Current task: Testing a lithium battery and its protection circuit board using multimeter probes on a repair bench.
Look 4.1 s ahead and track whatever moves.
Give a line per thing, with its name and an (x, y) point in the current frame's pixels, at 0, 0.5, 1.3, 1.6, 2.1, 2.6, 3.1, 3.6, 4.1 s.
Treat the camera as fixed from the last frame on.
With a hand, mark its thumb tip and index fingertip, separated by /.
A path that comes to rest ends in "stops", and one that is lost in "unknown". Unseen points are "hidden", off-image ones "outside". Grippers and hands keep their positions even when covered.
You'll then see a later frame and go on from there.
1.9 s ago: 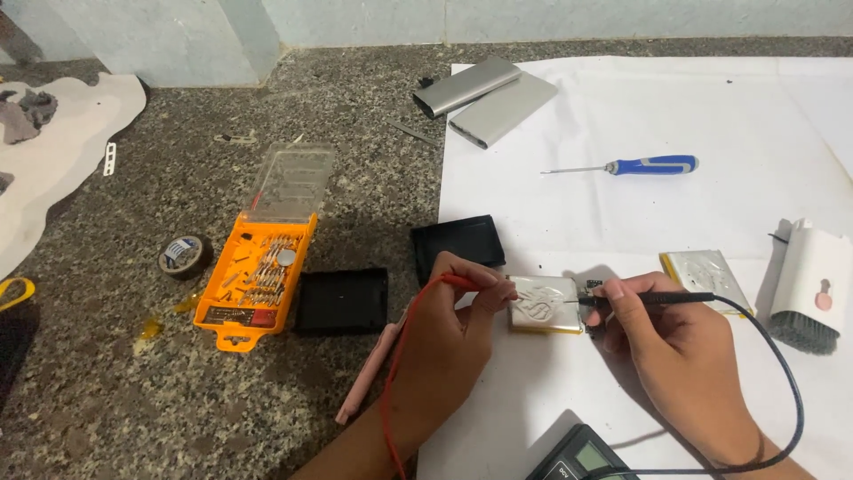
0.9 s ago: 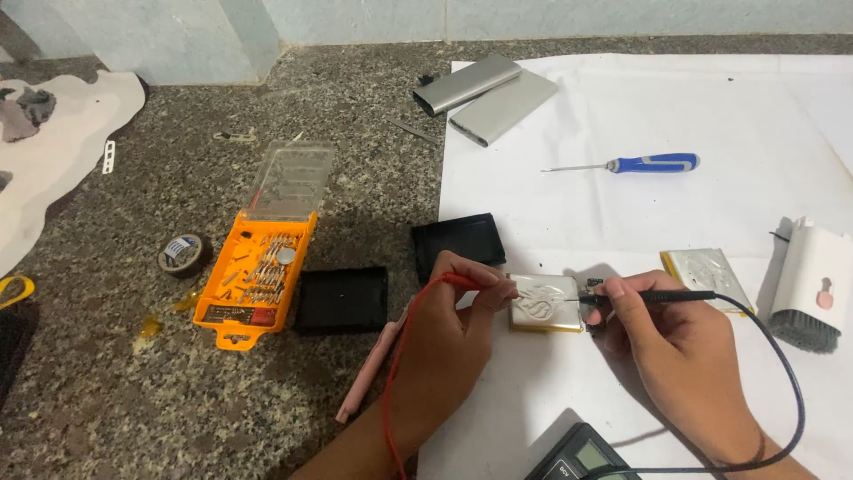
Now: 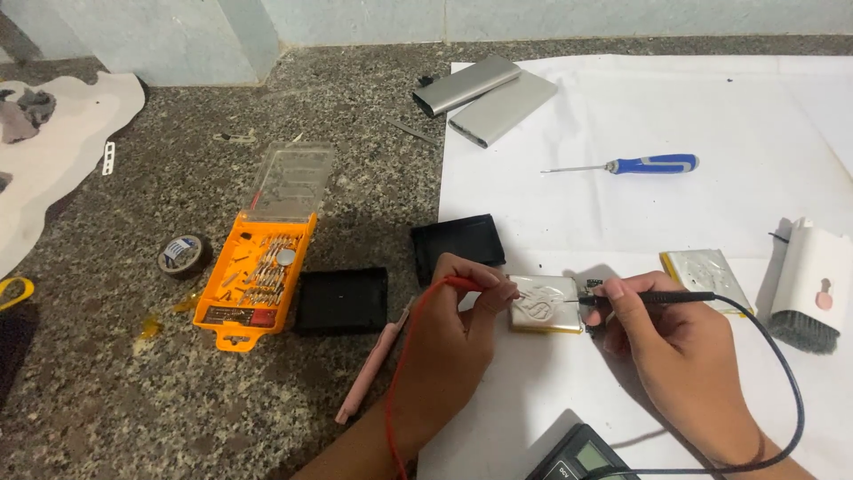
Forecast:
red multimeter probe: (471, 285) (468, 285) (468, 280) (468, 281) (467, 280) (466, 277) (456, 277) outside outside
black multimeter probe: (645, 297) (645, 298) (645, 298) (645, 298) (643, 298) (647, 298) (671, 297) (627, 357) (599, 369)
left hand: (505, 285)/(502, 295) (504, 285)/(499, 293) (497, 280)/(494, 286) (503, 282)/(499, 289) (500, 280)/(495, 287) (497, 279)/(491, 282) (482, 271)/(483, 276) outside outside
right hand: (611, 283)/(594, 321) (614, 283)/(592, 316) (613, 283)/(593, 322) (612, 282)/(596, 316) (612, 283)/(594, 316) (613, 283)/(596, 319) (634, 276)/(609, 320) (599, 338)/(568, 358) (575, 351)/(545, 370)

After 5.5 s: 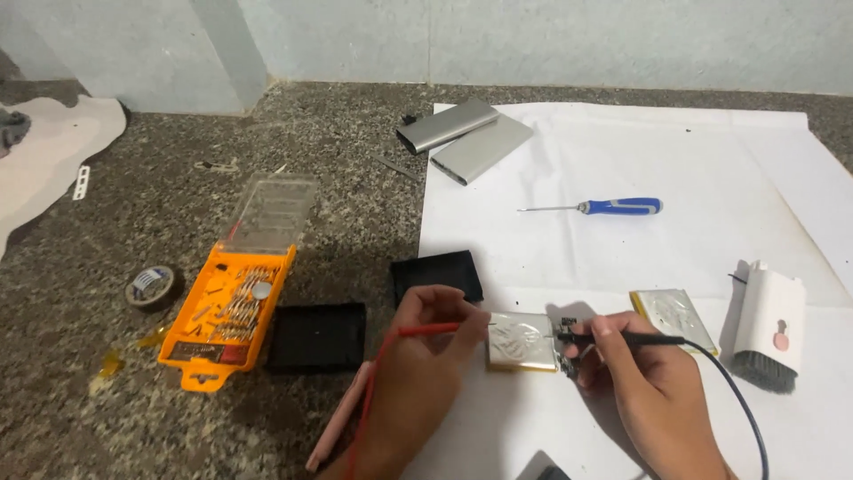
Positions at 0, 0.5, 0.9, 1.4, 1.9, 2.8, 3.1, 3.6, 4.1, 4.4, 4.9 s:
left hand: (482, 315)/(462, 299) (485, 327)/(466, 299) (489, 330)/(480, 325) stops
right hand: (601, 317)/(579, 338) (603, 324)/(581, 341) (600, 325)/(579, 341) (601, 325)/(579, 340) (600, 325)/(585, 342) (595, 328)/(582, 393) (596, 326)/(579, 386) (594, 306)/(568, 334) (575, 327)/(574, 337) (572, 329)/(571, 341) (574, 329)/(569, 346)

